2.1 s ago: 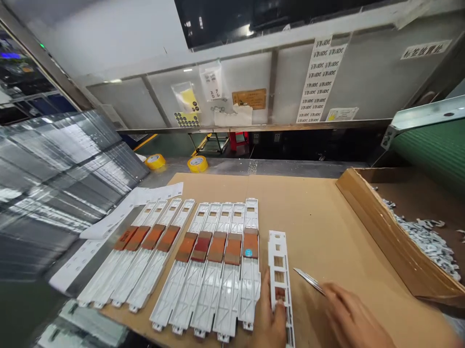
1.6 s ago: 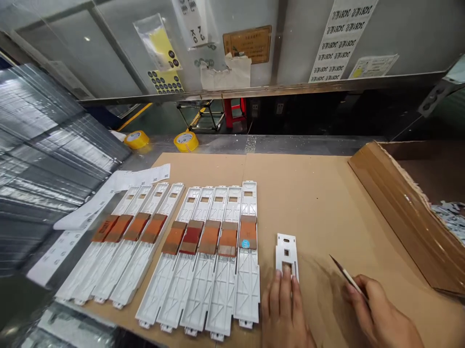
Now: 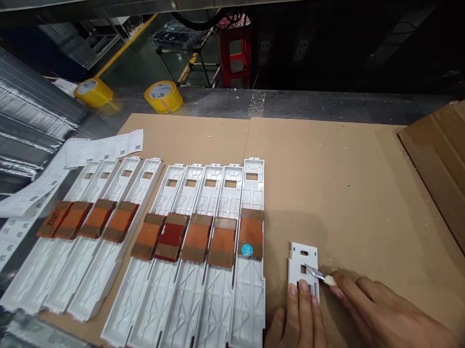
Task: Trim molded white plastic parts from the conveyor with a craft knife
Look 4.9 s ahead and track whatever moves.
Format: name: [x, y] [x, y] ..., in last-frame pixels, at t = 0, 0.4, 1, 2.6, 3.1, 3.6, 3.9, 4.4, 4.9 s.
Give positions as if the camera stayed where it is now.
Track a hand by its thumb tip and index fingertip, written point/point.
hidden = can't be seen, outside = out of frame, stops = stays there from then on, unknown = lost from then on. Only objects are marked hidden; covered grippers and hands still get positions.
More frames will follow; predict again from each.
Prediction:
craft knife: [328, 279] [329, 274] hidden [330, 280] [341, 289] [329, 278] stops
left hand: [327, 342]/[314, 297] [314, 334]/[315, 299] [309, 326]/[315, 298] [312, 334]/[315, 300] stops
right hand: [355, 303]/[331, 280] [348, 281]/[330, 270] unknown

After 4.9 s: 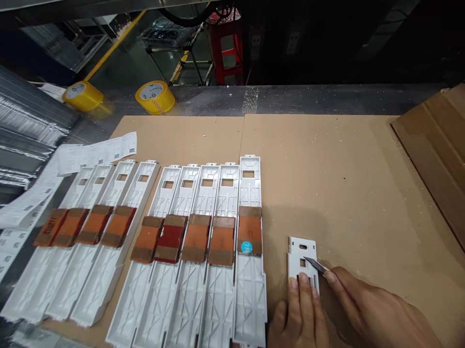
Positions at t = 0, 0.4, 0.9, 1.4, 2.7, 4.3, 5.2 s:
white ladder-like plastic frame: [304, 307] [304, 308] [304, 308] [304, 308] [303, 309] [303, 308] [312, 318]
left hand: [313, 322]/[313, 290] [312, 320]/[313, 289] [312, 319]/[314, 290] [313, 321]/[315, 290] [313, 320]/[314, 291] [315, 320]/[314, 291] [325, 343]/[331, 324]
right hand: [333, 278]/[330, 292] [332, 278]/[332, 293] [331, 280]/[332, 291] [335, 277]/[331, 292] [333, 275]/[322, 279] [335, 279]/[328, 275] unknown

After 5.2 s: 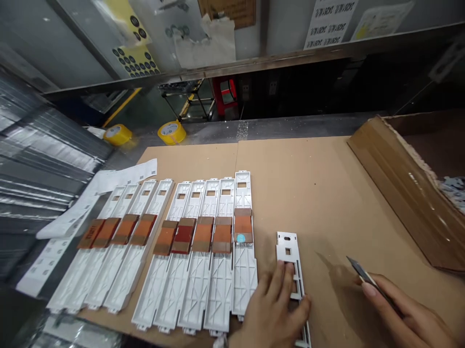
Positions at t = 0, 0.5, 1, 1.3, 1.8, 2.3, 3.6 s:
craft knife: hidden hidden [366, 300] [335, 272] [321, 262] [319, 260] hidden
white ladder-like plastic frame: [294, 292] outside [298, 293] [300, 291] [299, 290] stops
left hand: [304, 310]/[307, 293] outside/[361, 302] [294, 323]/[296, 296] [325, 328]/[311, 284] [307, 315]/[309, 291] [302, 312]/[309, 292] [304, 303]/[310, 292]

